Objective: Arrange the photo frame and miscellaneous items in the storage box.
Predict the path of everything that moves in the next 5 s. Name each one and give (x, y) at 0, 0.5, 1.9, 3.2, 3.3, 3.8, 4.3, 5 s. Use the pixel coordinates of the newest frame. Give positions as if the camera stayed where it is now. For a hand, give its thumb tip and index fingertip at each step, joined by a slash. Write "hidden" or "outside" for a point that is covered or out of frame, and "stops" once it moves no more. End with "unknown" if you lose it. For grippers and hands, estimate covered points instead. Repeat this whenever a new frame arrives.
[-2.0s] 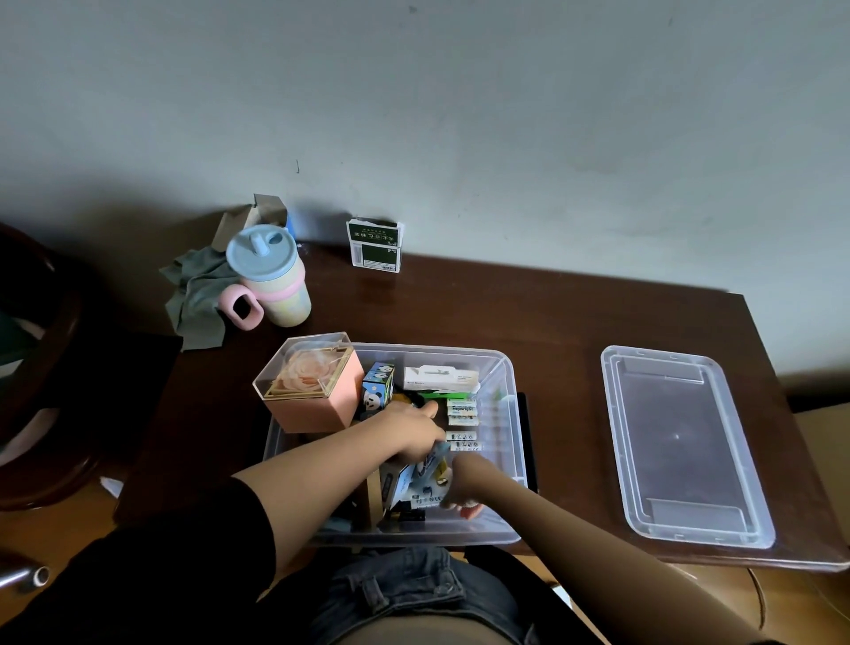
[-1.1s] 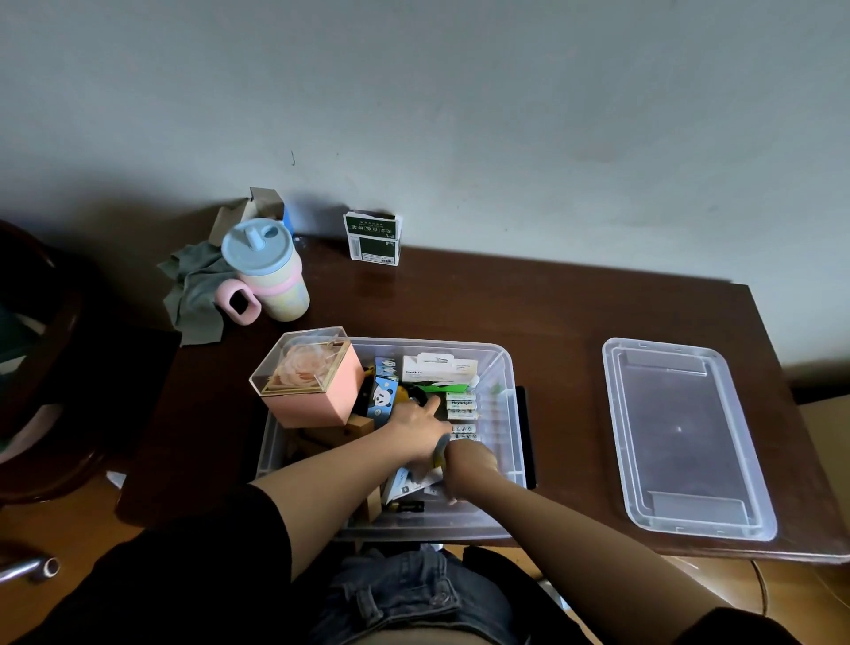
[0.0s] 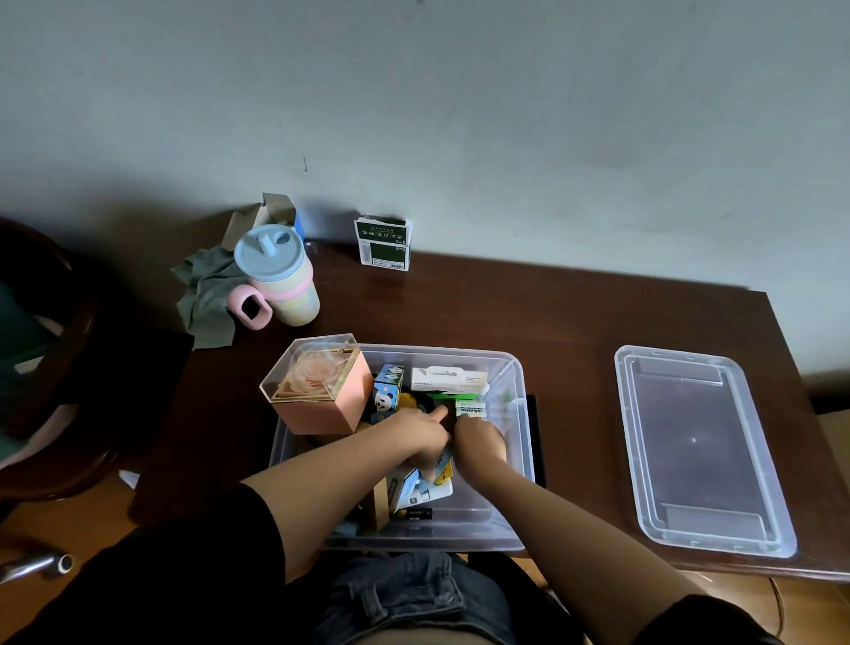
panda-print box: (386, 392) (386, 392) (386, 392) (386, 392) (386, 392) (374, 376) (367, 383) (376, 420)
light blue wipes pack: (440, 464) (437, 465) (438, 463) (431, 450) (432, 450) (462, 485) (433, 512) (433, 512)
left hand: (431, 471)/(436, 440) (431, 472)/(437, 437) (424, 447)/(439, 439) (416, 415)/(411, 412) (416, 422)/(409, 413) (416, 430)/(408, 413) (397, 413)/(417, 416) (372, 383)/(381, 357)
right hand: (470, 435)/(464, 430) (470, 438)/(465, 438) (480, 491)/(467, 466) (438, 433)/(449, 441) (429, 440)/(447, 449) (484, 463)/(475, 452) (434, 446)/(438, 443) (407, 406)/(409, 412)

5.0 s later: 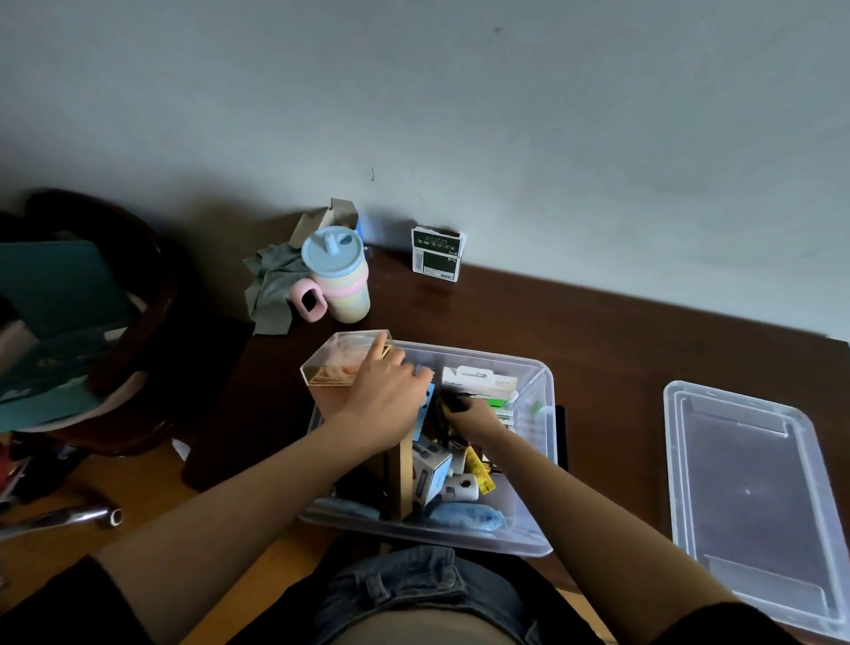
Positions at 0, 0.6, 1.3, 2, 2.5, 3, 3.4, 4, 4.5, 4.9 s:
panda-print box: (421, 406) (450, 381) (436, 353) (393, 407) (385, 453) (375, 491) (401, 489) (414, 493) stops
coiled black cable with yellow tag: (453, 404) (488, 494) (495, 489) (495, 489) (495, 489) (495, 489) (478, 483) (447, 390) (443, 391) (441, 394)
blue and white adapter box: (430, 469) (430, 469) (430, 469) (443, 398) (478, 409) stops
yellow glue tube with red cap: (478, 469) (478, 469) (478, 469) (478, 469) (478, 469) (478, 469) (478, 469) (478, 469) (479, 450) (479, 439)
left hand: (413, 383)/(424, 359) (442, 378)/(446, 343) (411, 325)/(419, 310) (396, 353)/(411, 357) (393, 425)/(403, 420) (421, 454)/(427, 443) (418, 439)/(447, 451) (446, 415)/(455, 421) (440, 424)/(447, 428) (442, 439)/(446, 435)
right hand: (443, 411)/(444, 419) (461, 457)/(460, 470) (455, 412)/(442, 390) (432, 421)/(443, 393) (422, 425)/(425, 414) (433, 434)/(419, 432) (472, 511)/(486, 489) (446, 423)/(435, 415) (471, 464)/(460, 462) (460, 469)/(458, 457)

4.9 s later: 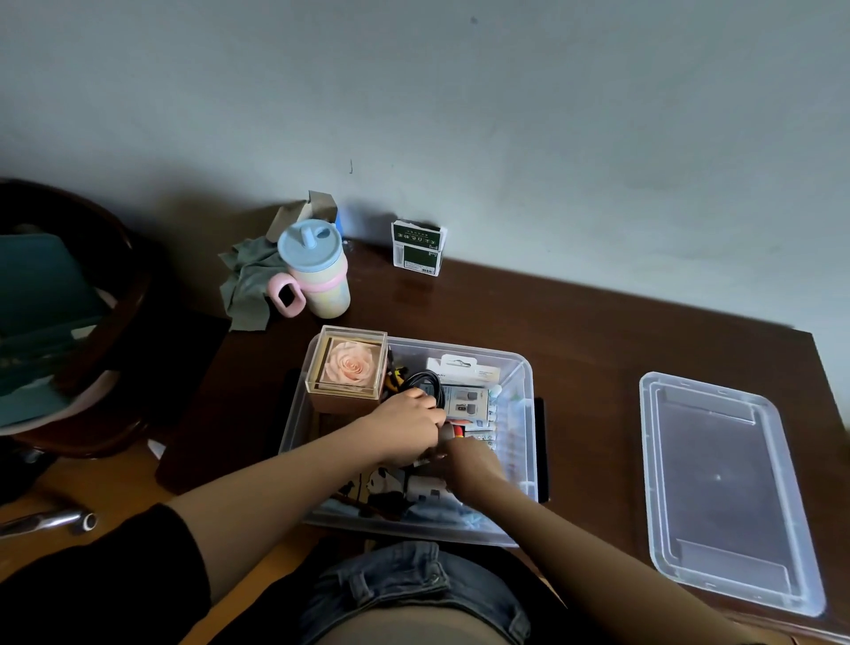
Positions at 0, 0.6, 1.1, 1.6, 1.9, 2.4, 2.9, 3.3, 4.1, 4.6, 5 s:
panda-print box: (385, 485) (385, 485) (385, 485) (385, 485) (385, 485) (385, 485) (403, 487) (425, 447) (440, 434) (438, 487) (441, 484)
yellow glue tube with red cap: (458, 432) (457, 432) (462, 461) (459, 456) (458, 457) hidden hidden hidden hidden hidden (457, 446)
left hand: (422, 433)/(426, 430) (425, 430)/(437, 428) (453, 445)/(457, 443) (437, 441)/(446, 451) (441, 442)/(452, 452) (421, 443)/(431, 438) (393, 492)/(410, 438) (429, 433)/(433, 411) (359, 480)/(367, 455) (351, 446)/(355, 439) (345, 432)/(337, 414)
right hand: (441, 463)/(439, 451) (466, 458)/(456, 450) (487, 454)/(478, 443) (476, 457)/(472, 447) (480, 456)/(473, 449) (448, 467)/(445, 474) (399, 454)/(408, 457) (425, 464)/(416, 436) (446, 446)/(448, 410) (424, 457)/(428, 458) (361, 351)/(387, 395)

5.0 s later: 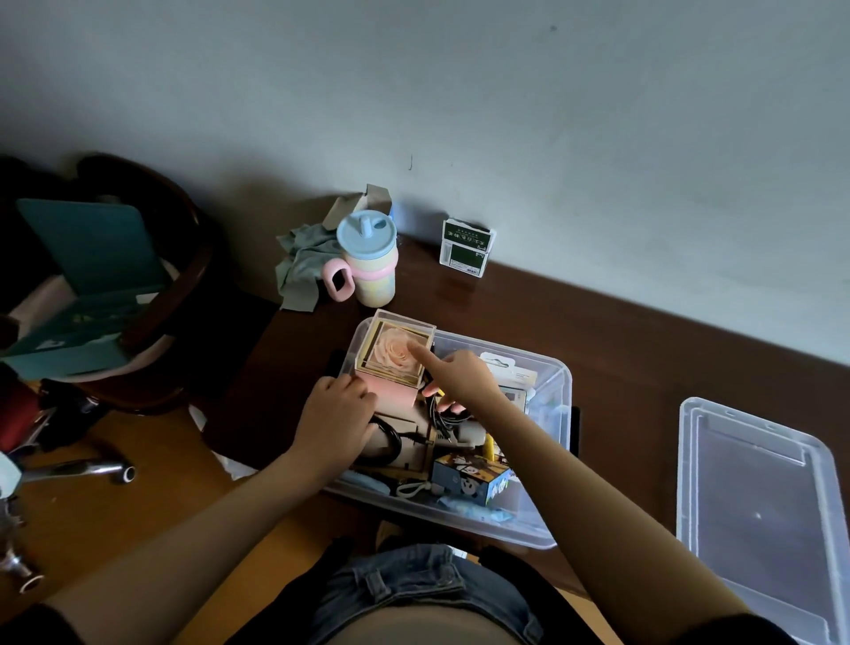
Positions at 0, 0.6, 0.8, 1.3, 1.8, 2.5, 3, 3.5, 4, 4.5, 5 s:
pink rose box with clear lid: (394, 359) (390, 363) (387, 354) (483, 341) (478, 337) (454, 365) (460, 410) (440, 418) (432, 426) stops
wooden photo frame: (401, 442) (401, 442) (401, 442) (401, 442) (404, 419) (391, 458) stops
cartoon boy figurine in red shirt: hidden hidden hidden (403, 370) (403, 370) (390, 385) (409, 376) (362, 341) (388, 400) (365, 409) (322, 387)
left hand: (382, 415)/(376, 397) (374, 409)/(357, 390) (367, 412)/(350, 401) (410, 423)/(411, 371) (395, 440)/(411, 399) (386, 425)/(382, 414) (423, 393)/(413, 355) (363, 329)/(334, 303) (395, 372)/(390, 356) (369, 378)/(371, 370) (301, 357)/(311, 353)
right hand: (408, 339)/(426, 385) (388, 341)/(405, 373) (393, 334)/(398, 377) (505, 339)/(480, 370) (502, 335)/(472, 360) (482, 359)/(454, 390) (483, 391)/(468, 431) (458, 385)/(454, 422) (434, 391)/(432, 379) (382, 380)/(386, 378) (379, 406)/(378, 398)

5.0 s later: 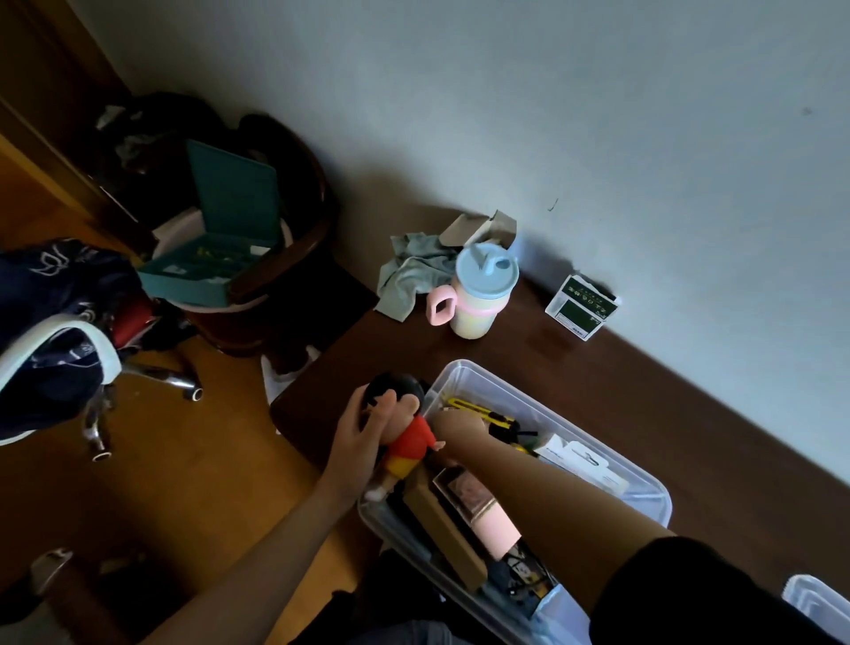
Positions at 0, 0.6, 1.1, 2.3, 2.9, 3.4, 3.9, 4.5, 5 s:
pink rose box with clear lid: (479, 511) (479, 511) (479, 511) (479, 511) (472, 459) (468, 464) stops
panda-print box: (522, 580) (522, 580) (522, 580) hidden (543, 561) (531, 553) (530, 555) (532, 550) (527, 545)
coiled black cable with yellow tag: (554, 565) (554, 565) (554, 565) hidden (556, 511) (551, 510) stops
cartoon boy figurine in red shirt: (402, 428) (407, 427) (480, 422) (470, 425) stops
left hand: (394, 396)/(399, 384) (398, 393)/(402, 384) (501, 447)/(486, 384) (550, 615)/(567, 585) (530, 547)/(537, 528) stops
right hand: (440, 445)/(441, 434) (452, 446)/(442, 424) (542, 443)/(542, 458) (607, 548)/(599, 534) (582, 590)/(580, 581) (552, 581)/(540, 550) (549, 594)/(543, 572) (557, 585)/(558, 569) (560, 581)/(557, 566)

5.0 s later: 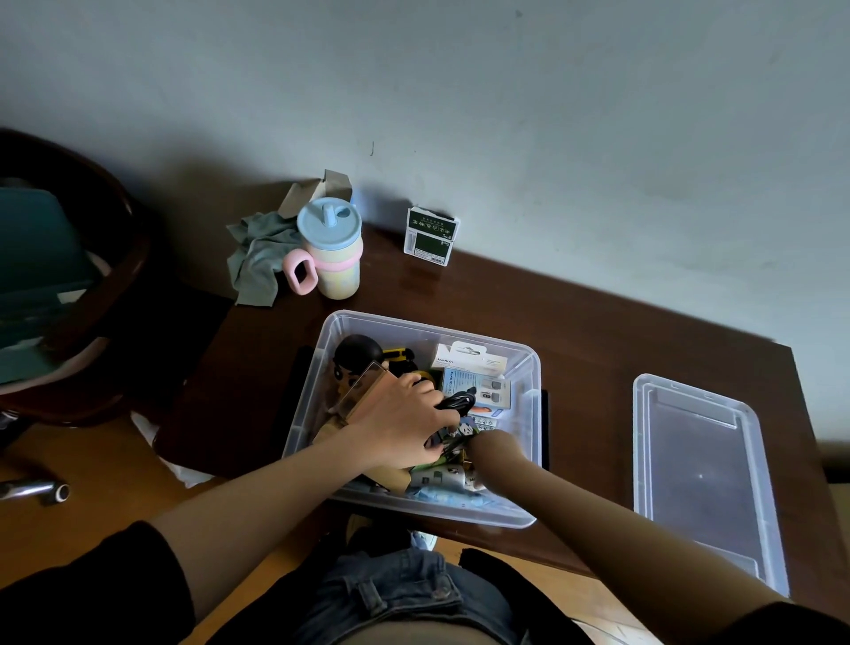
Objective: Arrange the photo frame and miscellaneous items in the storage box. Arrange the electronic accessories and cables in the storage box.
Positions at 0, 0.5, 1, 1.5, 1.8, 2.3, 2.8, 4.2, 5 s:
pink rose box with clear lid: (365, 396) (368, 397) (368, 398) (402, 422) (386, 415) (391, 414) (411, 388) hidden hidden
wooden photo frame: (376, 468) (376, 468) (376, 468) (376, 468) (376, 468) (376, 468) (376, 468) (380, 379) (389, 373)
panda-print box: (452, 447) (449, 451) (450, 448) (434, 465) (434, 465) (434, 465) (434, 465) (434, 465) hidden
coiled black cable with yellow tag: (454, 406) (454, 405) (456, 407) (461, 450) stops
left hand: (444, 437)/(452, 419) (445, 439)/(453, 422) (441, 445)/(451, 430) (410, 390)/(421, 381) (350, 375)/(361, 372) (371, 391)/(379, 390) (413, 374)/(411, 345) (319, 330)/(333, 328) (366, 366)/(360, 349)
right hand: (486, 461)/(481, 452) (486, 454)/(472, 446) (484, 467)/(476, 454) (456, 409)/(459, 414) (381, 390)/(419, 411) (387, 423)/(400, 366) (418, 422)/(428, 342) (432, 349)/(412, 333) (348, 438)/(325, 442)

